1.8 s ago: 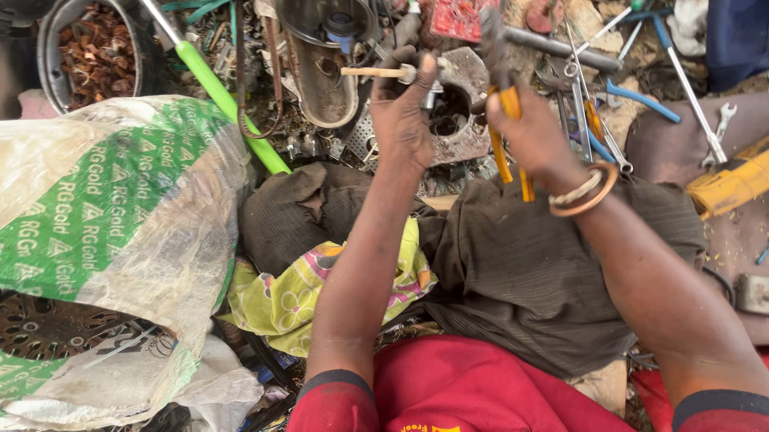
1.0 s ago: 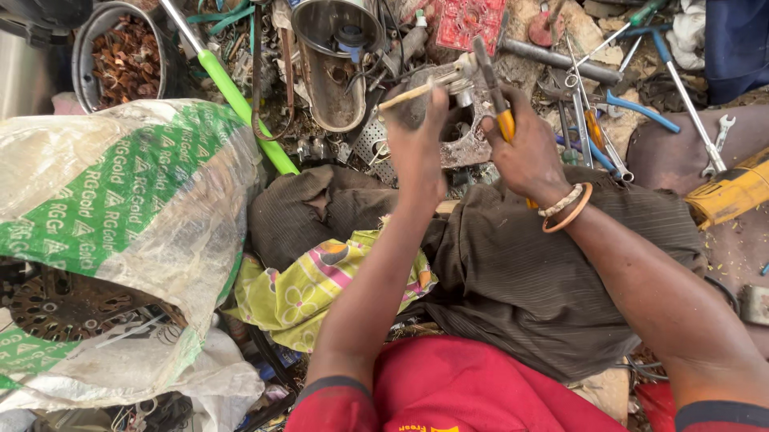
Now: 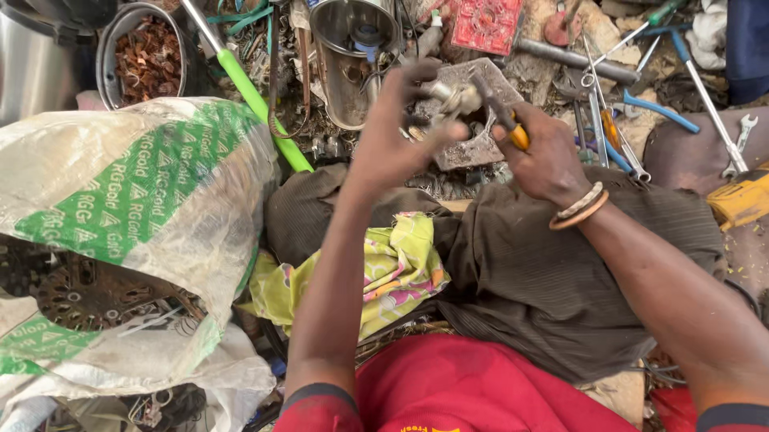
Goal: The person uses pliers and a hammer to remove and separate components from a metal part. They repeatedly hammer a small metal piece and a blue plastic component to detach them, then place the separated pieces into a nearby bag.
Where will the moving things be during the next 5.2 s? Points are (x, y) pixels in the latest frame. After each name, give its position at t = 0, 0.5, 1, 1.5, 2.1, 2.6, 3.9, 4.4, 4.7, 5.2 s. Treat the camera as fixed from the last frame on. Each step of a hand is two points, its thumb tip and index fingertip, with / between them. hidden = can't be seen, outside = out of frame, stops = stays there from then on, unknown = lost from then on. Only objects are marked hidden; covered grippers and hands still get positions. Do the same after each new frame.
yellow-handled pliers: (513, 130) (493, 113) (469, 102) (469, 102) (469, 102) (469, 102) (465, 106) (462, 102) (439, 111) (438, 137)
small metal valve assembly: (447, 98) (429, 116) (441, 136) (443, 141) (437, 143) (379, 163) (390, 109) (359, 93) (354, 91) (354, 109)
small round metal fitting: hidden (434, 98) (460, 128) (462, 132) (484, 157) hidden hidden hidden hidden hidden
thin beige tube: hidden hidden hidden hidden hidden hidden (435, 91) (388, 45) (382, 40) (380, 81)
left hand: (456, 137)/(428, 80) (449, 130)/(423, 97) (442, 154)/(445, 124) (448, 159)/(446, 125) (443, 159)/(439, 128) (406, 167)/(380, 146) (381, 117)/(378, 100) (357, 102)/(344, 92) (366, 97)/(340, 83) (365, 117)/(332, 96)
right hand: (490, 131)/(510, 137) (475, 118)/(486, 116) (467, 130)/(461, 118) (477, 137)/(470, 108) (468, 132)/(462, 134) (485, 197)/(472, 172) (466, 152)/(482, 100) (470, 117)/(460, 121) (453, 131)/(449, 101) (441, 152)/(433, 122)

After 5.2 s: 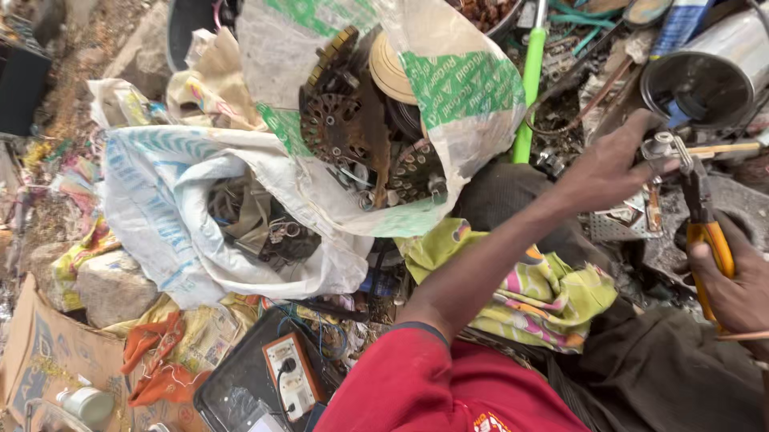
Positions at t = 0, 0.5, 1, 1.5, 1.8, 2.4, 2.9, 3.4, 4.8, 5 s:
yellow-handled pliers: (706, 234) (713, 219) (706, 235) (749, 236) (759, 238) (730, 243) (727, 253) (727, 238) outside outside
small metal valve assembly: (668, 149) (667, 144) (688, 152) (656, 173) (647, 163) (676, 165) (691, 164) (696, 179) (646, 162) (668, 162)
thin beige tube: (725, 149) (737, 144) (758, 149) (738, 157) (728, 161) (757, 175) (767, 190) (763, 198) outside hidden
left hand: (674, 163)/(657, 124) (679, 151)/(661, 125) (701, 164)/(699, 127) (671, 156)/(640, 166) (655, 144)/(652, 148) (698, 146)/(676, 162) (712, 155)/(691, 165) (723, 168)/(692, 174) (637, 134)/(657, 148) (643, 149)/(682, 150)
right hand: (686, 247)/(697, 220) (693, 236)/(715, 203) (663, 240)/(682, 252) (740, 244)/outside (714, 240)/(724, 224) (688, 244)/(716, 229) (680, 258)/(678, 261) (693, 247)/(704, 221) (724, 244)/(713, 259) (767, 241)/(747, 238)

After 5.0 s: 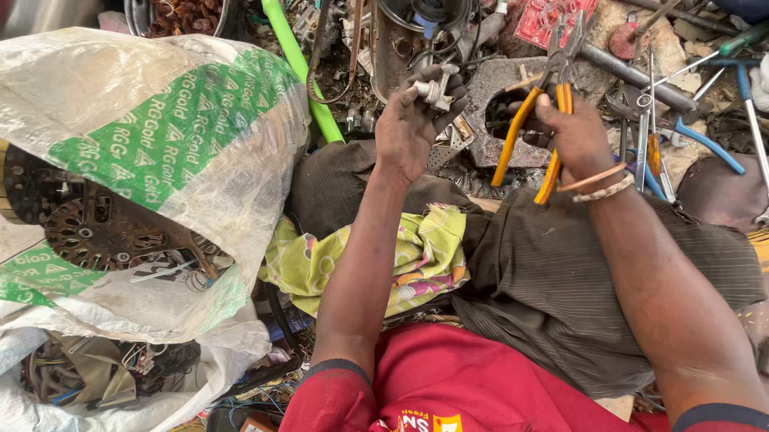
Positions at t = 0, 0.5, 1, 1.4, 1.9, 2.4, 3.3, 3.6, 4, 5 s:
yellow-handled pliers: (549, 96) (526, 116) (499, 121) (657, 95) (644, 76) (613, 39) stops
small metal valve assembly: (434, 91) (457, 113) (281, 38) hidden hidden hidden hidden hidden hidden hidden
perforated metal box: (449, 138) (449, 138) (449, 138) (449, 138) (449, 138) (456, 120) (492, 67) (495, 72) (486, 67) (509, 81)
blue and black plastic component: (428, 16) (428, 16) (428, 16) (428, 16) (423, 23) (419, 29) (423, 53) stops
left hand: (409, 92)/(436, 75) (469, 128)/(465, 104) (302, 31)/(277, 12) (475, 136)/(463, 118) (436, 37)/outside (436, 49)/(409, 16) (450, 51)/(471, 67) (456, 55)/(477, 72) (452, 48)/(481, 59) (505, 143)/(507, 76)
right hand: (540, 108)/(529, 111) (537, 110)/(530, 107) (522, 116)/(511, 118) (636, 107)/(662, 96) (613, 106)/(653, 75) (463, 159)/(486, 114) (525, 86)/(539, 34) (505, 91)/(528, 22) (486, 105)/(507, 39) (562, 55)/(603, 9)

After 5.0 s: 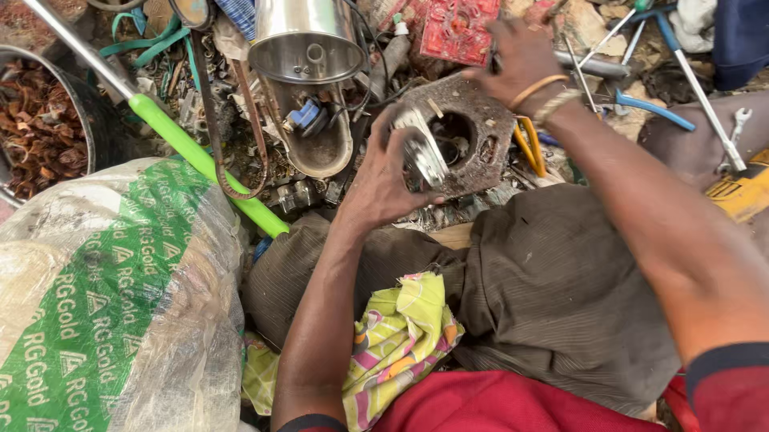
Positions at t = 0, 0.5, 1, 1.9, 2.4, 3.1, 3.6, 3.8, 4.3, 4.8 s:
perforated metal box: (422, 148) (413, 164) (410, 167) (416, 177) (397, 196) stops
red and white square lamp holder: (460, 29) (522, 1) (553, 112) (503, 202) (470, 214) (468, 193) (478, 247) (455, 65) hidden hidden
left hand: (441, 205)/(418, 137) (423, 214)/(411, 151) (434, 213)/(408, 143) (412, 204)/(425, 158) (426, 190)/(430, 154) (413, 192)/(417, 149) (301, 121)/(329, 113) (292, 128)/(328, 123) (315, 115)/(332, 114) (359, 129)/(349, 124)
right hand: (464, 77)/(490, 20) outside (602, 95)/(596, 54) (545, 192)/(566, 190) (492, 257)/(481, 249) (531, 169)/(511, 169) (507, 197)/(511, 201) (472, 114)/(473, 98) (332, 338)/(333, 321) (335, 303)/(349, 348)

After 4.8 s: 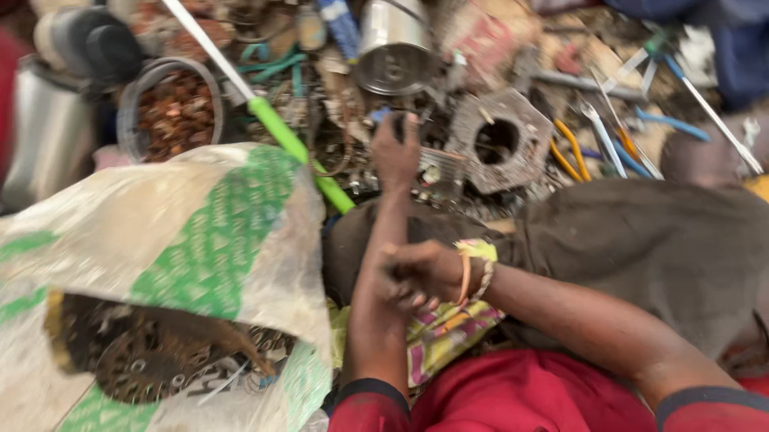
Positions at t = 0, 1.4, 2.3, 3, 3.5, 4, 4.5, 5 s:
red disc with metal stem: (570, 58) (547, 16) (453, 109) (451, 102) (469, 89) (488, 76) (474, 108) (475, 111)
steel hammer: (577, 82) (577, 82) (577, 82) (577, 82) (555, 79) (579, 51) (548, 51) (533, 99)
left hand: (412, 114)/(403, 114) (471, 145)/(455, 115) (474, 155)/(453, 100) (468, 127)/(439, 89) (489, 92)/(469, 97) (469, 94)/(470, 86) (472, 125)/(481, 96) (481, 139)/(470, 95)
right hand: (388, 243)/(398, 283) (606, 12)/(606, 8) (520, 79)/(525, 53) (569, 56)/(585, 51) (566, 94)/(575, 75) (570, 71)/(577, 56) (550, 86)/(574, 80) (541, 134)/(552, 118)

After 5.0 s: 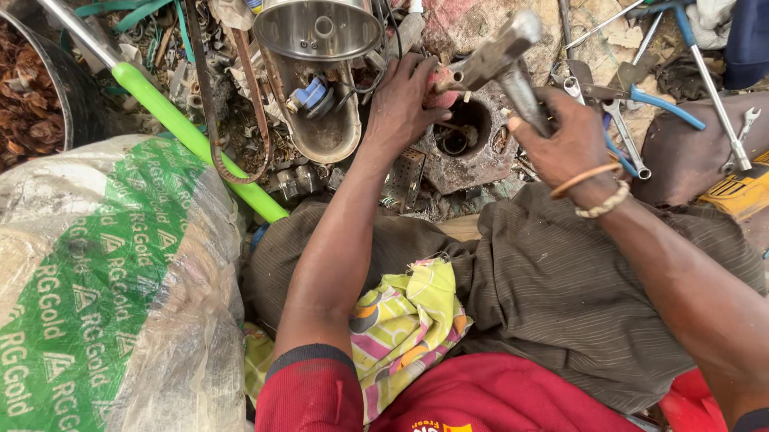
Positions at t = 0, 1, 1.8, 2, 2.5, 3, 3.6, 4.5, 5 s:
steel hammer: (514, 82) (516, 90) (551, 23) (561, 18) (563, 46) (565, 73) stops
short brass tube piece: hidden hidden (456, 45) (467, 36) (496, 15) (556, 210) (581, 329) (590, 310) (496, 228)
left hand: (445, 118)/(434, 59) (442, 111)/(430, 57) (445, 108)/(440, 57) (442, 107)/(441, 58) (445, 114)/(448, 68) (453, 137)/(454, 94) (553, 338)/(542, 313) (559, 341)/(548, 311) (477, 298)/(465, 269)
right hand: (519, 126)/(533, 102) (504, 123)/(533, 87) (541, 46)/(551, 29) (522, 46)/(531, 28) (484, 13)/(483, 2) (573, 205)/(550, 161) (608, 341)/(589, 295) (613, 313)/(600, 282) (522, 216)/(518, 212)

